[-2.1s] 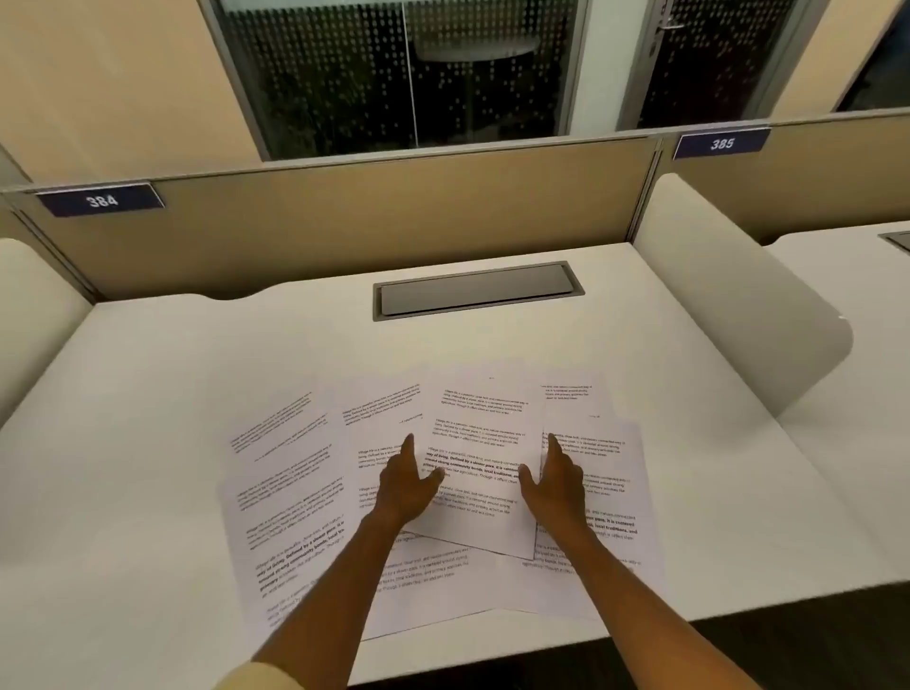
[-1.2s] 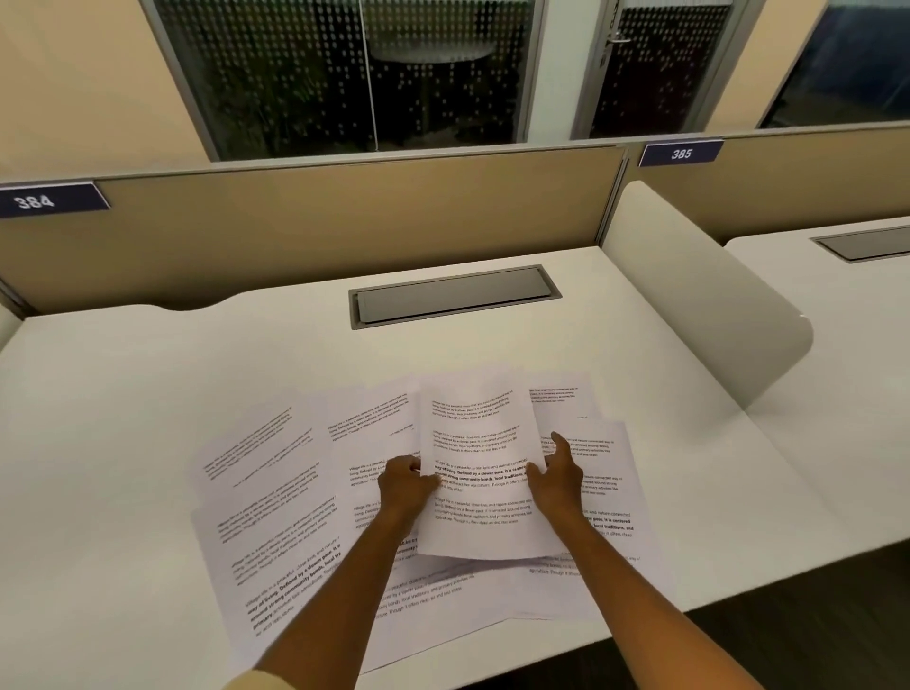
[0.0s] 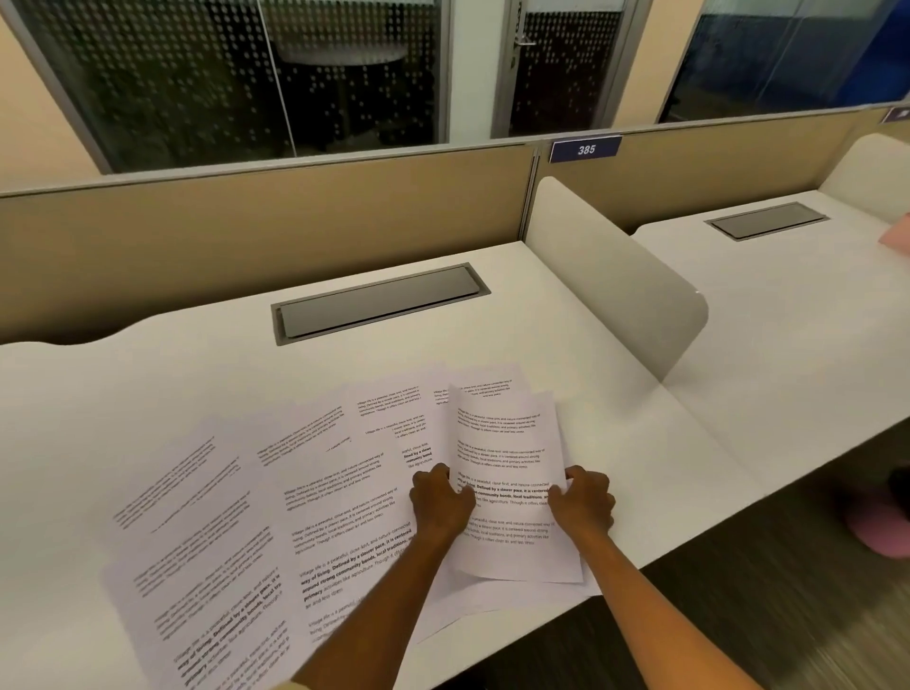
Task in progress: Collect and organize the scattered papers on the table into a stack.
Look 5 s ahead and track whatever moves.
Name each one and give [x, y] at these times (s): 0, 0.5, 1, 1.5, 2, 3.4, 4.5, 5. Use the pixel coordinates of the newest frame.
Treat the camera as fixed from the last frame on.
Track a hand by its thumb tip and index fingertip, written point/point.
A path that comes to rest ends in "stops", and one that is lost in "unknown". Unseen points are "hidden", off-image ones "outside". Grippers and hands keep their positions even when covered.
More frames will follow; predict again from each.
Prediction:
stack of printed white papers: [512, 482] [508, 482] [497, 476] [501, 476] [496, 463] [369, 528] [310, 554] [257, 596]
left hand: [471, 484]/[456, 478] [475, 480]/[451, 465] [475, 488]/[450, 466] [466, 489]/[449, 467] [455, 459]/[412, 448] [328, 521]/[305, 517] [255, 567]/[230, 566] [184, 625]/[175, 630]
right hand: [554, 488]/[566, 477] [544, 481]/[563, 470] [519, 448]/[531, 457] [528, 455]/[532, 444] [534, 448]/[541, 435] [395, 498]/[412, 474] [338, 518]/[347, 495] [285, 548]/[287, 524]

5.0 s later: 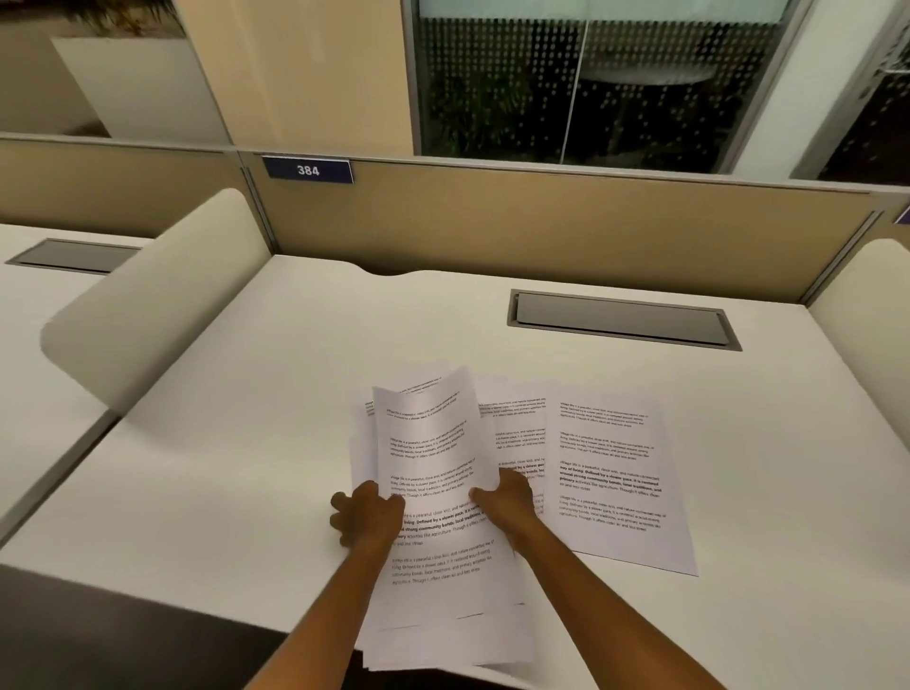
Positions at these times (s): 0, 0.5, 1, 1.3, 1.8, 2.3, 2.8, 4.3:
stack of printed white papers: [439, 515] [431, 512] [422, 509] [414, 500] [457, 480] [562, 485] [613, 494] [571, 467]
left hand: [390, 504]/[381, 504] [392, 494]/[382, 497] [394, 484]/[373, 482] [387, 472]/[354, 474] [414, 467]/[409, 455] [517, 456]/[517, 450] [562, 460]/[566, 448] [529, 443]/[525, 429]
right hand: [473, 491]/[477, 473] [462, 481]/[468, 467] [437, 479]/[449, 463] [436, 468]/[464, 446] [495, 468]/[502, 455] [612, 478]/[616, 467] [664, 486]/[670, 483] [610, 433]/[622, 437]

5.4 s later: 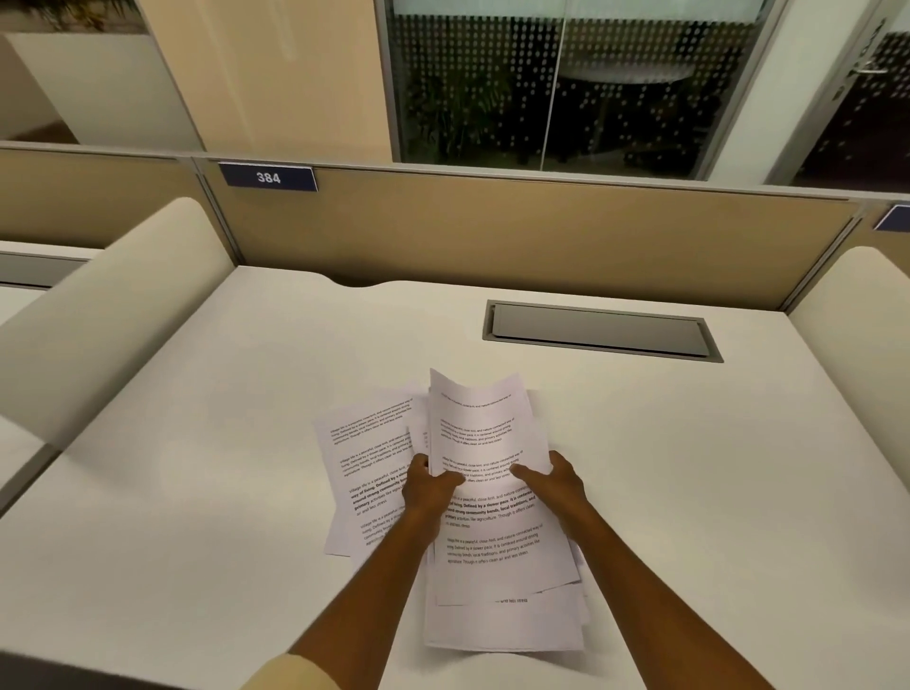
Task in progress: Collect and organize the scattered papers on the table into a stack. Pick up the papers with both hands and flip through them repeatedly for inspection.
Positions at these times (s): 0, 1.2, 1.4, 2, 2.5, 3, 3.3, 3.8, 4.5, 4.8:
stack of printed white papers: [492, 506] [409, 510] [404, 510] [391, 517] [389, 521] [378, 524] [376, 522] [380, 521] [472, 403] [516, 351]
left hand: [459, 475]/[442, 458] [360, 486]/[340, 475] [356, 480]/[335, 480] [346, 481]/[326, 487] [358, 489]/[327, 479] [344, 489]/[307, 481] [330, 494]/[302, 485] [321, 487]/[321, 464] [417, 386]/[413, 366] [458, 346]/[453, 331]
right hand: [513, 465]/[530, 455] [440, 474]/[460, 460] [426, 473]/[455, 454] [414, 477]/[441, 461] [416, 484]/[450, 458] [402, 493]/[438, 463] [400, 482]/[433, 457] [426, 497]/[441, 478] [525, 404]/[534, 396] [567, 364]/[581, 357]

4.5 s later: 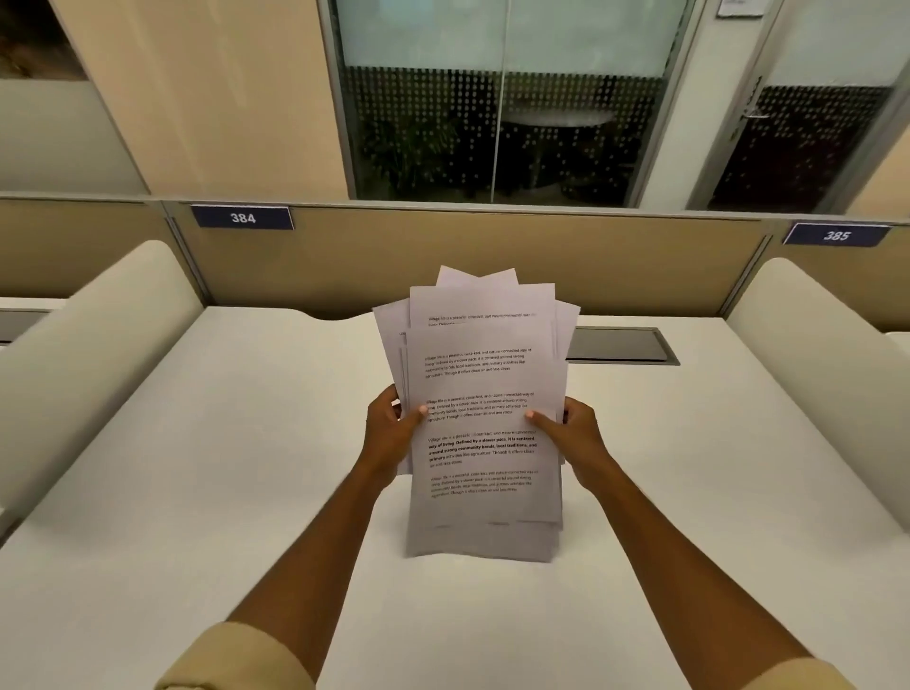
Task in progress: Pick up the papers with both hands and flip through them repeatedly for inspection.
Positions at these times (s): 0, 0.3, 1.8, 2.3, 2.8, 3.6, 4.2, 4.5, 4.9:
stack of printed white papers: [479, 415] [517, 362] [533, 393] [534, 401] [537, 419] [535, 419] [530, 420] [533, 401] [530, 419]
left hand: [428, 403]/[421, 385] [465, 362]/[457, 348] [506, 409]/[478, 388] [489, 365]/[480, 364] [480, 335]/[484, 369] [484, 343]/[491, 369] [488, 426]/[483, 411] [488, 409]/[484, 395] [488, 429]/[483, 411]
right hand: [528, 412]/[534, 404] [564, 370]/[574, 364] [572, 410]/[584, 395] [589, 386]/[592, 385] [625, 343]/[609, 363] [610, 353]/[589, 373] [555, 437]/[577, 415] [560, 418]/[581, 394] [556, 442]/[576, 417]

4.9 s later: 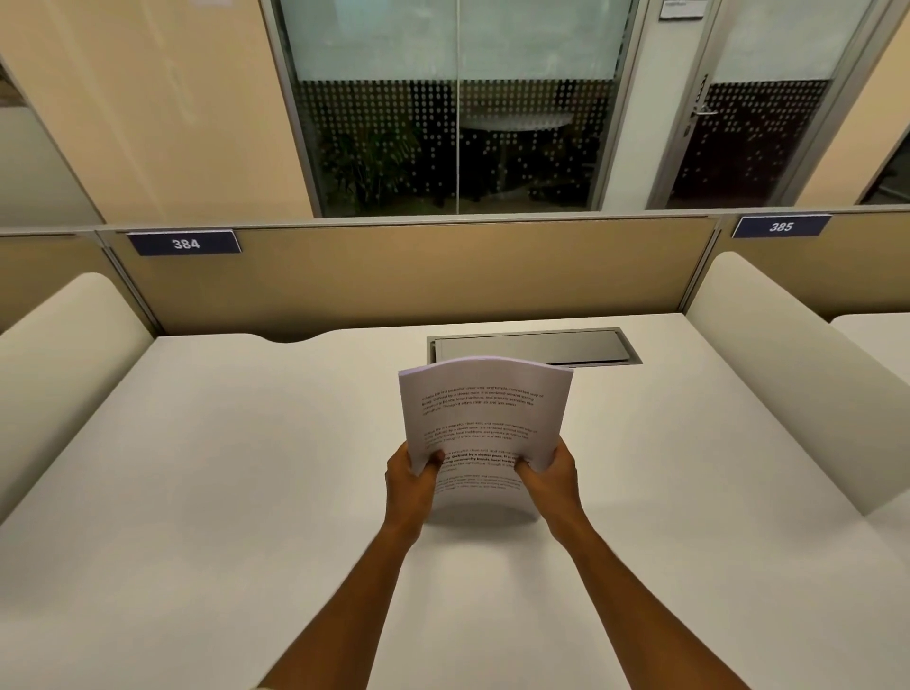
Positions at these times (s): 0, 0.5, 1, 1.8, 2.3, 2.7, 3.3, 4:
stack of printed white papers: [483, 437] [488, 441] [491, 416] [471, 414] [489, 427] [487, 437] [483, 464] [480, 465]
left hand: [440, 451]/[435, 432] [441, 461]/[440, 443] [431, 421]/[437, 415] [433, 391]/[435, 389] [401, 404]/[387, 387] [409, 432]/[414, 421] [413, 463]/[409, 449] [415, 476]/[407, 457]
right hand: [511, 457]/[531, 430] [516, 474]/[535, 442] [536, 418]/[551, 400] [527, 408]/[532, 399] [552, 415]/[555, 408] [554, 434]/[557, 424] [545, 467]/[555, 447] [540, 474]/[552, 453]

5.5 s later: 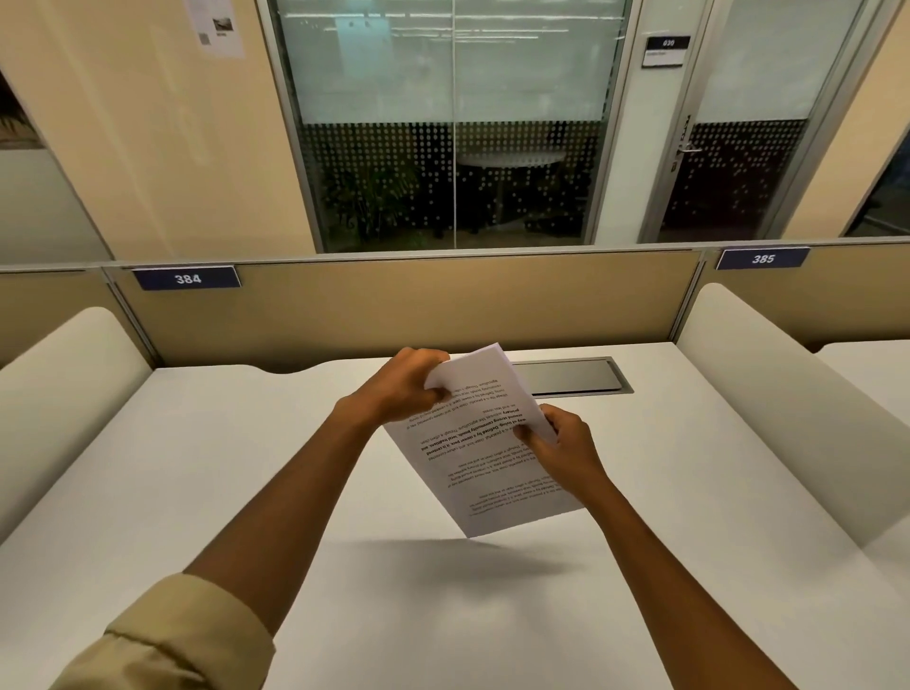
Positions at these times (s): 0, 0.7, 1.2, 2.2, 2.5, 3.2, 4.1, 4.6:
stack of printed white papers: [483, 442] [482, 456] [483, 456] [484, 463] [475, 435] [460, 452] [480, 471] [479, 469]
left hand: [444, 394]/[444, 386] [429, 445]/[432, 434] [426, 459]/[429, 443] [433, 480]/[434, 459] [417, 429]/[419, 422] [440, 421]/[442, 415] [403, 474]/[403, 461] [396, 476]/[397, 465]
right hand: [515, 426]/[519, 420] [525, 445]/[526, 435] [520, 460]/[530, 441] [523, 467]/[534, 447] [543, 429]/[554, 418] [528, 434]/[530, 428] [555, 447]/[553, 441] [552, 458]/[553, 446]

